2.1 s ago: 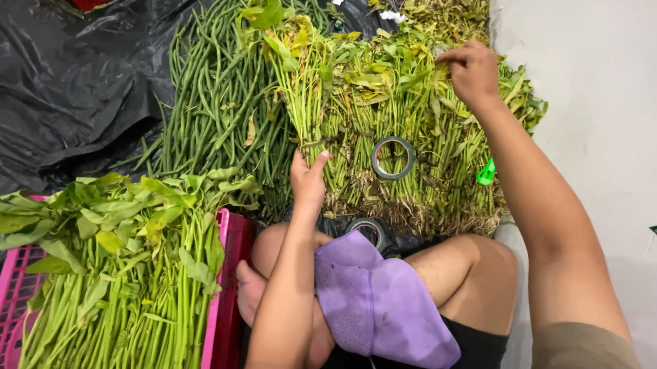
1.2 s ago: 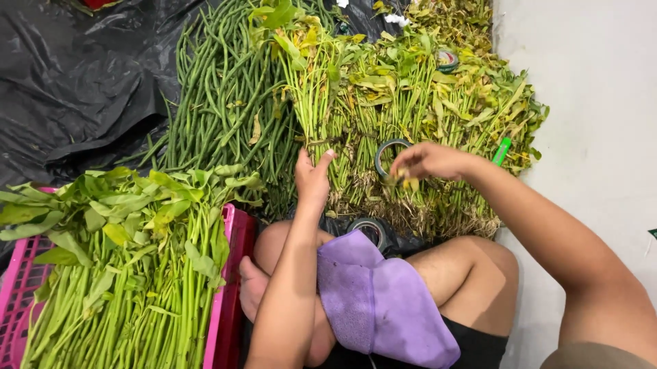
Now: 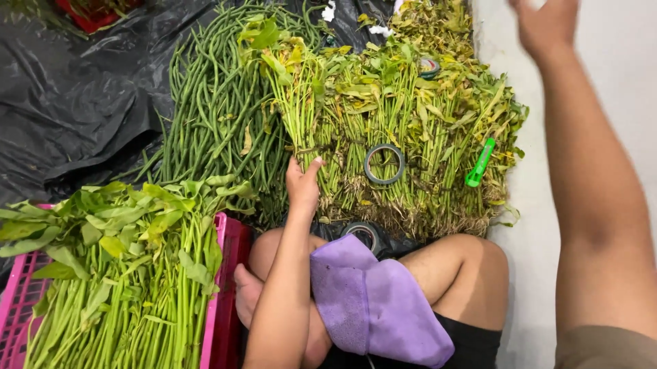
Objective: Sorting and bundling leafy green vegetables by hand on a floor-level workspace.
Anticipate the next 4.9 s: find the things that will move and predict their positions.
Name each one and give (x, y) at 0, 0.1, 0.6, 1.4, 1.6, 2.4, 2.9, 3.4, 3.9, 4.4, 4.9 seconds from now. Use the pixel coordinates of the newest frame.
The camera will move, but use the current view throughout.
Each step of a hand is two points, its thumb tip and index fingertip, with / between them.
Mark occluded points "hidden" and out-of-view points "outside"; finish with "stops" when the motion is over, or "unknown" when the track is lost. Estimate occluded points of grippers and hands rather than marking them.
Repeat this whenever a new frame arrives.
bunch of leafy water spinach: (296, 100) (296, 101) (298, 102) (304, 103) (305, 105) stops
left hand: (317, 161)/(298, 155) (320, 158)/(295, 156) (316, 164)/(308, 157) (322, 168)/(305, 158) (325, 168)/(307, 158) (329, 165)/(301, 162) (326, 168)/(316, 157) (325, 168)/(312, 156) (326, 167)/(306, 159) stops
right hand: (501, 11)/outside (481, 40)/(494, 18) (425, 112)/(424, 103) (384, 135)/(392, 129) (386, 136)/(390, 133) (423, 117)/(422, 114) (413, 118)/(419, 117) (408, 113)/(412, 116) (414, 111)/(413, 107) (421, 116)/(417, 116) (426, 115)/(426, 115)

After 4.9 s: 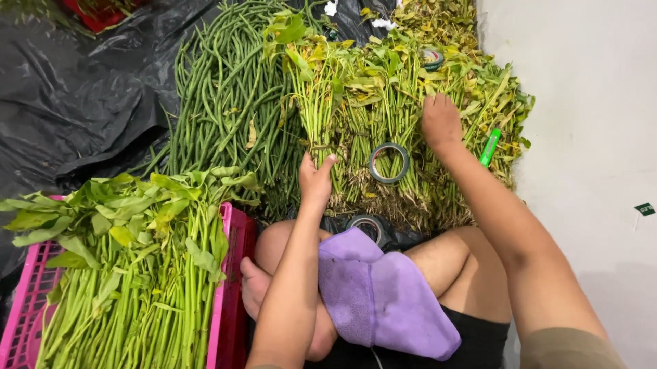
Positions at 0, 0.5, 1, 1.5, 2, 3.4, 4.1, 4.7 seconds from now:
bunch of leafy water spinach: (314, 97) (316, 97) (315, 96) (313, 97) (323, 96) (395, 115) (424, 130) (420, 131)
brown plant-fibre tie: (318, 147) (319, 146) (320, 145) (319, 147) (325, 148) (374, 180) (383, 188) (378, 192)
left hand: (335, 153)/(306, 152) (332, 158)/(313, 150) (332, 157)/(316, 149) (333, 157)/(305, 152) (342, 157)/(314, 151) (386, 195)/(376, 175) (394, 200)/(389, 183) (387, 196)/(387, 195)
right hand: (430, 107)/(431, 107) (424, 123)/(430, 118) (416, 127)/(412, 127) (498, 5)/(491, 5) (446, 118)/(450, 105) (404, 169)/(409, 152) (434, 158)/(445, 141) (429, 162)/(432, 160)

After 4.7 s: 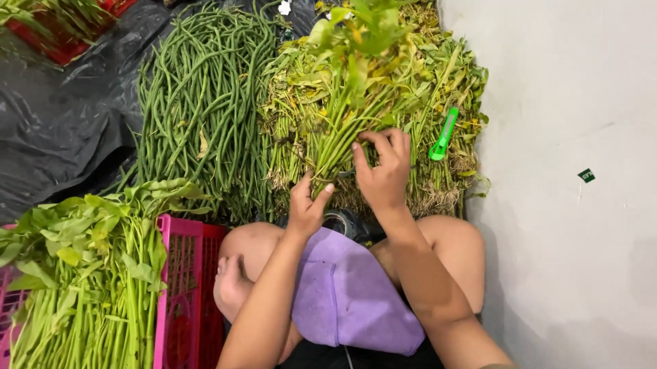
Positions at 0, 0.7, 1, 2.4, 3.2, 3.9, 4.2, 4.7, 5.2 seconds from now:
bunch of leafy water spinach: (348, 113) (344, 112) (337, 110) (326, 100) (373, 111) (324, 94) (299, 90) (282, 89) (302, 86)
brown plant-fibre tie: (321, 179) (317, 180) (315, 176) (304, 169) (300, 163) (298, 159) (280, 156) (271, 152) (275, 152)
left hand: (330, 183)/(332, 181) (324, 185)/(327, 179) (324, 183)/(327, 178) (316, 174)/(308, 181) (328, 180)/(315, 165) (303, 170)/(293, 161) (288, 166)/(268, 157) (281, 164)/(261, 157) (291, 168)/(272, 153)
right hand: (357, 142)/(359, 139) (445, 118)/(445, 115) (395, 135)/(401, 122) (407, 122)/(407, 116) (360, 134)/(367, 123) (461, 115)/(456, 123) (361, 153)/(356, 148) outside (270, 157)/(265, 131)

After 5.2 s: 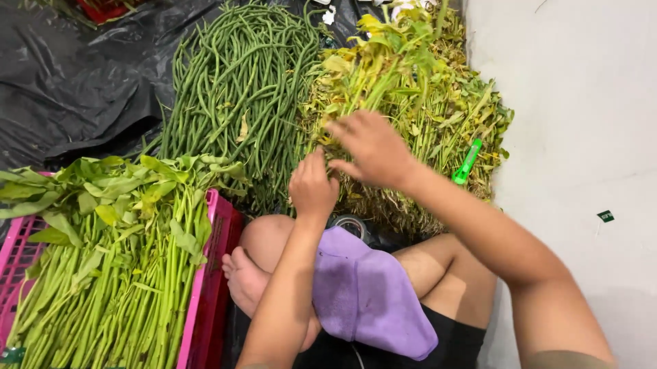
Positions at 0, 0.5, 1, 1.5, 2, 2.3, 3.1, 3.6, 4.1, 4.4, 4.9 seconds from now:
bunch of leafy water spinach: (364, 92) (355, 99) (344, 95) (337, 94) (352, 96) (358, 96) (343, 95) (337, 94) (348, 94) stops
green utility knife: (468, 162) (468, 162) (468, 162) (468, 162) (483, 152) (442, 149) (379, 170) (381, 169) (372, 172) stops
left hand: (334, 167)/(321, 149) (330, 166)/(316, 146) (327, 161)/(308, 148) (328, 157)/(306, 149) (343, 159)/(321, 149) stops
right hand: (333, 152)/(334, 126) (399, 82)/(395, 82) (422, 120)/(419, 122) (470, 130)/(485, 122) (468, 160)/(484, 158) (433, 156)/(436, 144) (376, 183)/(375, 155) (384, 179)/(374, 159) (374, 183)/(379, 152) stops

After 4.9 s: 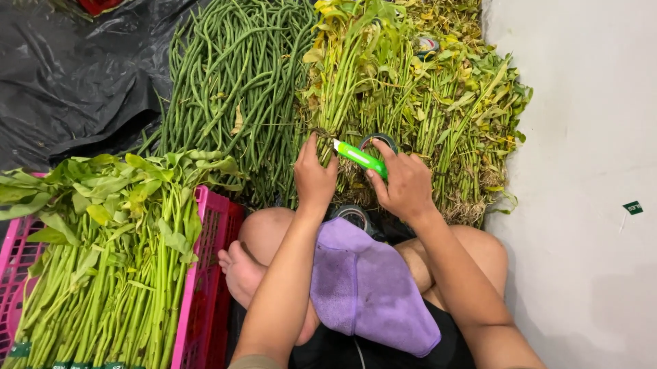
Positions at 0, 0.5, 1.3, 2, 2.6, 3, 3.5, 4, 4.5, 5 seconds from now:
bunch of leafy water spinach: (343, 76) (351, 83) (345, 87) (396, 113) (396, 105) (374, 100) (357, 102) (354, 105) (357, 107) (343, 101)
green utility knife: (361, 159) (370, 151) (424, 121) (415, 140) stops
brown plant-fibre tie: (327, 133) (330, 130) (326, 143) hidden hidden hidden (325, 212) (338, 213) (352, 209) hidden
left hand: (331, 157)/(313, 134) (336, 157)/(322, 134) (332, 163)/(314, 141) (343, 163)/(347, 143) (348, 167)/(348, 143) (346, 167)/(335, 138) (352, 166)/(334, 143) (346, 168)/(333, 148) (353, 166)/(331, 150) (342, 164)/(330, 149)
right hand: (368, 170)/(374, 138) (377, 163)/(386, 136) (425, 125)/(449, 102) (363, 157)/(356, 139) (369, 141)/(366, 139) (382, 147)/(382, 137) (341, 210)/(334, 199) (353, 218)/(349, 214) (360, 212)/(356, 208) (504, 45)/(534, 28)

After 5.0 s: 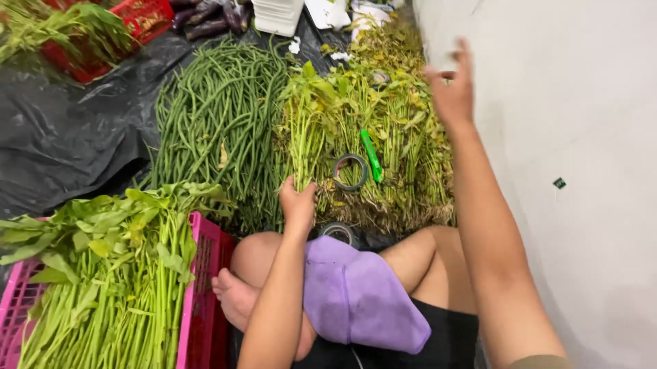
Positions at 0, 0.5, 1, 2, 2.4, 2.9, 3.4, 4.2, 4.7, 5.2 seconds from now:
bunch of leafy water spinach: (307, 133) (313, 140) (324, 129) (350, 138) (339, 138) (327, 137) (333, 131) (344, 135) (337, 139) (329, 138)
left hand: (313, 187)/(302, 176) (321, 188)/(299, 178) (324, 188)/(311, 177) (337, 190)/(336, 179) (338, 188)/(331, 175) (336, 189)/(325, 175) (335, 197)/(324, 177) (337, 185)/(335, 175) (334, 186)/(325, 176) (347, 198)/(318, 175)
right hand: (427, 74)/(447, 59) (381, 160)/(383, 162) (340, 190)/(345, 173) (344, 184)/(346, 166) (346, 189)/(343, 172) (332, 200)/(335, 167) (349, 181)/(358, 153) (346, 173)/(344, 161) (345, 173)/(348, 157) (344, 167)/(348, 158)

